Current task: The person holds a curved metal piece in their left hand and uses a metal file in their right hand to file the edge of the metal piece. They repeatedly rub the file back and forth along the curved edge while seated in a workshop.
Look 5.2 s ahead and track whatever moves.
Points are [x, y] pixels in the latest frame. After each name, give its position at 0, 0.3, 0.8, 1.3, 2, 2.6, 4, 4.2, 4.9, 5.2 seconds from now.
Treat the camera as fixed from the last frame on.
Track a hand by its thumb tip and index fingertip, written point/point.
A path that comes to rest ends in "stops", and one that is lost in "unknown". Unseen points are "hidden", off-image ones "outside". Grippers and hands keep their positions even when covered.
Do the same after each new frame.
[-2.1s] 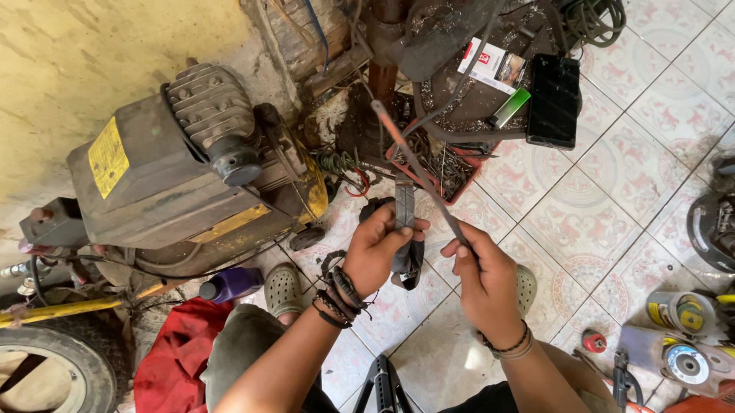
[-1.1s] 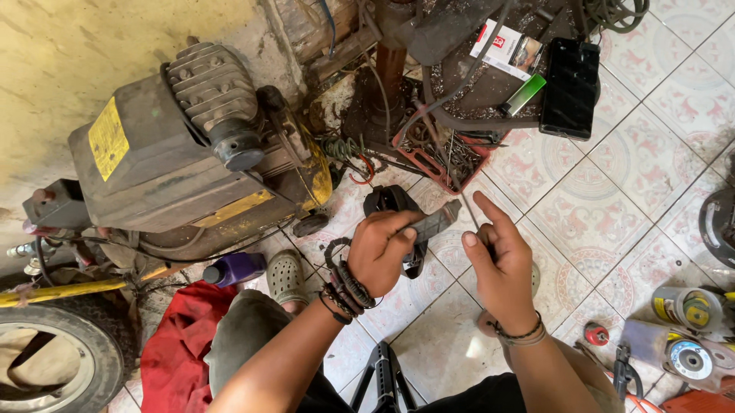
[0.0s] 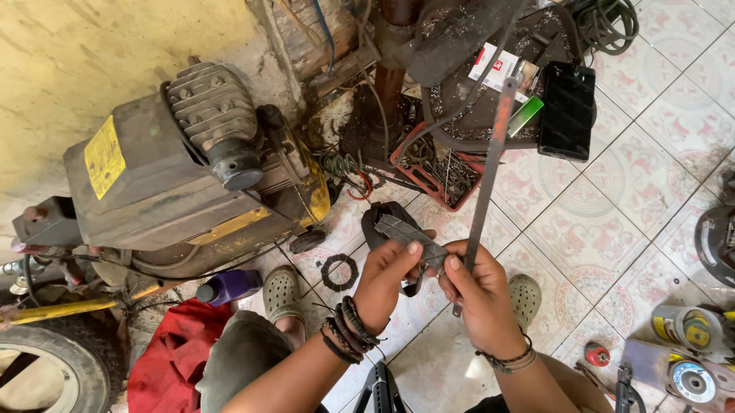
curved gray metal brake shoe: [410, 239] [404, 233] [381, 219] [373, 216] [360, 213] [363, 217] [351, 210] [330, 199] [367, 214] [363, 210]
long thin metal file blade with orange tip: [486, 189] [461, 183] [403, 200] [386, 204] [377, 203] [380, 203] [373, 204] [374, 218] [404, 195] [384, 193]
left hand: [419, 245]/[437, 238] [409, 239]/[396, 264] [394, 235]/[364, 255] [387, 227]/[369, 242] [382, 224]/[361, 241] [387, 228]/[366, 247] [375, 220]/[349, 244] [344, 206]/[332, 230] [389, 227]/[369, 245] [387, 224]/[353, 249]
right hand: [451, 260]/[442, 257] [458, 256]/[441, 245] [440, 278]/[436, 235] [435, 283]/[419, 242] [433, 282]/[412, 238] [433, 283]/[415, 239] [430, 285]/[407, 240] [436, 291]/[410, 246] [452, 276]/[443, 244] [439, 272]/[420, 233]

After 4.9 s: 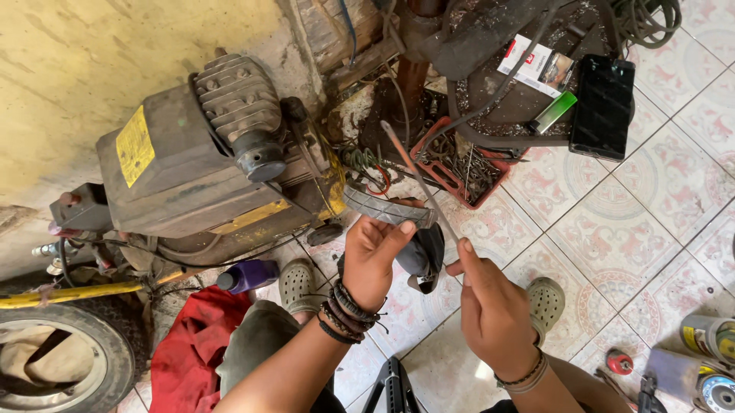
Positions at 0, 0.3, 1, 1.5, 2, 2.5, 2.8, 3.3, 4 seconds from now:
curved gray metal brake shoe: [387, 210] [383, 206] [370, 196] [372, 197] [372, 201] [390, 212] [396, 221] [387, 210] [398, 218]
long thin metal file blade with orange tip: [426, 193] [405, 190] [399, 202] [403, 197] [401, 204] [409, 196] [408, 192] [404, 197] [407, 190]
left hand: [410, 224]/[389, 241] [408, 221]/[372, 245] [386, 206]/[371, 223] [397, 208]/[376, 226] [394, 210]/[370, 235] [416, 223]/[392, 242] [424, 237]/[399, 253] [408, 222]/[391, 241] [422, 233]/[397, 251]
right hand: [473, 277]/[466, 244] [459, 272]/[441, 231] [456, 279]/[436, 238] [453, 279]/[436, 235] [452, 277]/[432, 235] [456, 276]/[440, 233] stops

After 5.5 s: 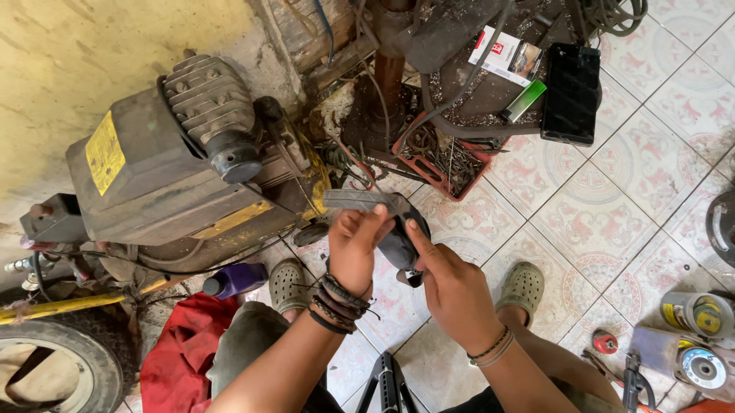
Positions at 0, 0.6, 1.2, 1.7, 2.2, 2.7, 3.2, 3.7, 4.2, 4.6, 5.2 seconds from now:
long thin metal file blade with orange tip: [382, 197] [384, 192] [382, 189] [380, 196] [380, 200] [379, 198] [383, 186] [384, 182] [384, 181] [381, 183] [391, 179]
left hand: [381, 209]/[359, 232] [388, 215]/[370, 231] [391, 216]/[371, 234] [376, 206]/[366, 224] [365, 200]/[362, 219] [370, 202]/[364, 221] [390, 214]/[376, 230] [398, 219]/[376, 239] [402, 224]/[380, 243] [394, 218]/[367, 244] [408, 224]/[382, 243]

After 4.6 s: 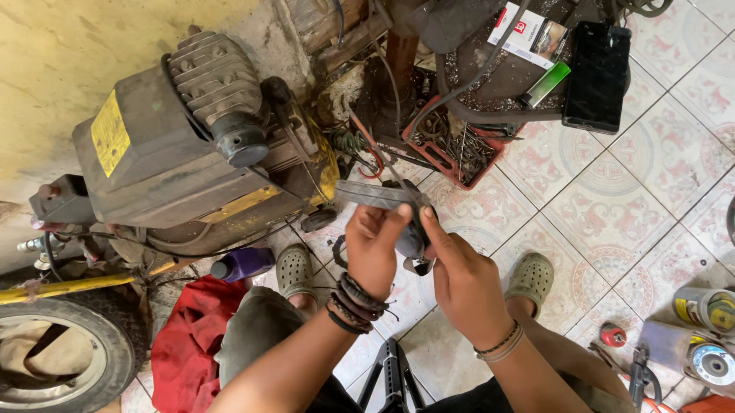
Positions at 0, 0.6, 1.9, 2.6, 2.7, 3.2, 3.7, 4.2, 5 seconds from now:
curved gray metal brake shoe: [378, 196] [386, 196] [361, 174] [369, 197] [368, 205] [356, 203] [364, 205] [381, 211] [372, 209]
long thin metal file blade with orange tip: [392, 170] [402, 166] [382, 170] [405, 218] [402, 213] [398, 218] [395, 210] [407, 211] [401, 206]
left hand: [405, 206]/[376, 232] [418, 213]/[391, 232] [397, 190]/[387, 202] [388, 216]/[386, 221] [384, 220]/[382, 234] [367, 212]/[369, 232] [377, 213]/[376, 234] [399, 224]/[398, 237] [392, 218]/[392, 232]
right hand: [445, 256]/[428, 213] [448, 251]/[433, 207] [429, 263]/[410, 224] [455, 307]/[440, 266] [455, 305]/[439, 266] [459, 311]/[435, 272] [451, 301]/[431, 261] [456, 299]/[440, 261] [453, 294]/[434, 255]

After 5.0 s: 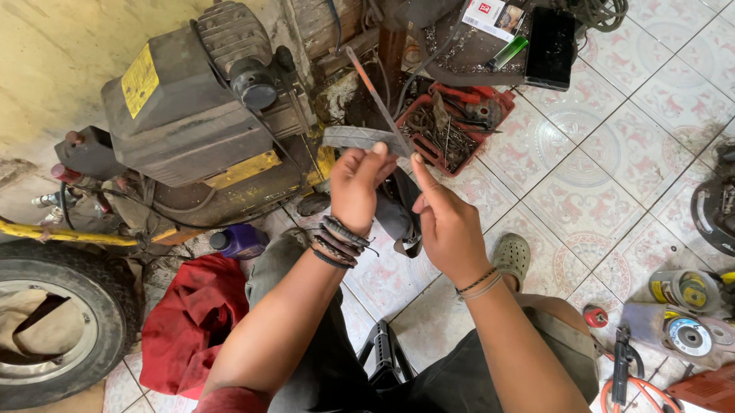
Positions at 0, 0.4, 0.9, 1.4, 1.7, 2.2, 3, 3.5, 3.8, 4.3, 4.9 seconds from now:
curved gray metal brake shoe: [364, 139] [375, 146] [366, 141] [360, 138] [368, 145] [365, 141] [356, 135] [354, 136] [382, 152] [380, 152] [368, 144]
left hand: [381, 145]/[381, 162] [392, 154]/[390, 170] [381, 146]/[380, 164] [375, 144]/[375, 163] [387, 155]/[385, 172] [377, 147]/[377, 167] [363, 137]/[371, 154] [368, 142]/[369, 162] [399, 163]/[396, 177] [400, 167]/[397, 180] [385, 152]/[387, 167]

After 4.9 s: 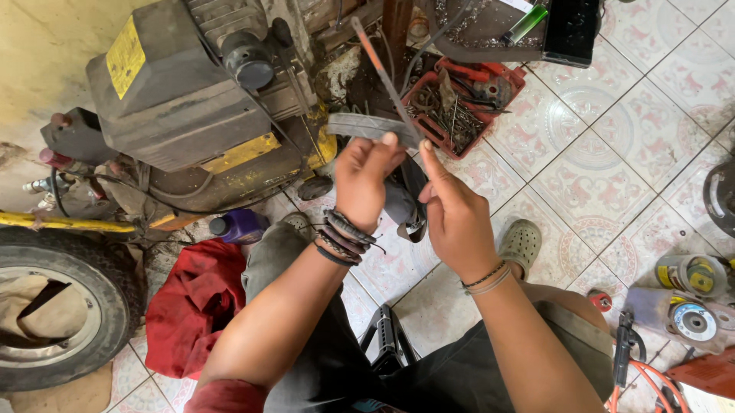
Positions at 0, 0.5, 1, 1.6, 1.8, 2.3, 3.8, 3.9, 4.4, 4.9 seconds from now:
curved gray metal brake shoe: [371, 127] [368, 126] [381, 133] [379, 132] [347, 115] [356, 118] [364, 121] [352, 116] stops
long thin metal file blade with orange tip: [395, 98] [393, 100] [403, 93] [401, 96] [380, 109] [384, 107] [390, 107] [382, 112] stops
left hand: [390, 137]/[391, 152] [384, 134]/[382, 153] [400, 145]/[398, 159] [400, 145]/[395, 160] [360, 121]/[361, 138] [369, 125]/[369, 144] [374, 127]/[379, 147] [358, 117]/[364, 139] [365, 122]/[373, 142] [365, 122]/[379, 136]
right hand: [441, 190]/[427, 146] [436, 193]/[422, 148] [443, 189]/[433, 144] [443, 192]/[431, 148] [433, 200]/[413, 159] [435, 198]/[416, 153] [433, 196]/[417, 152] [430, 200]/[410, 156] stops

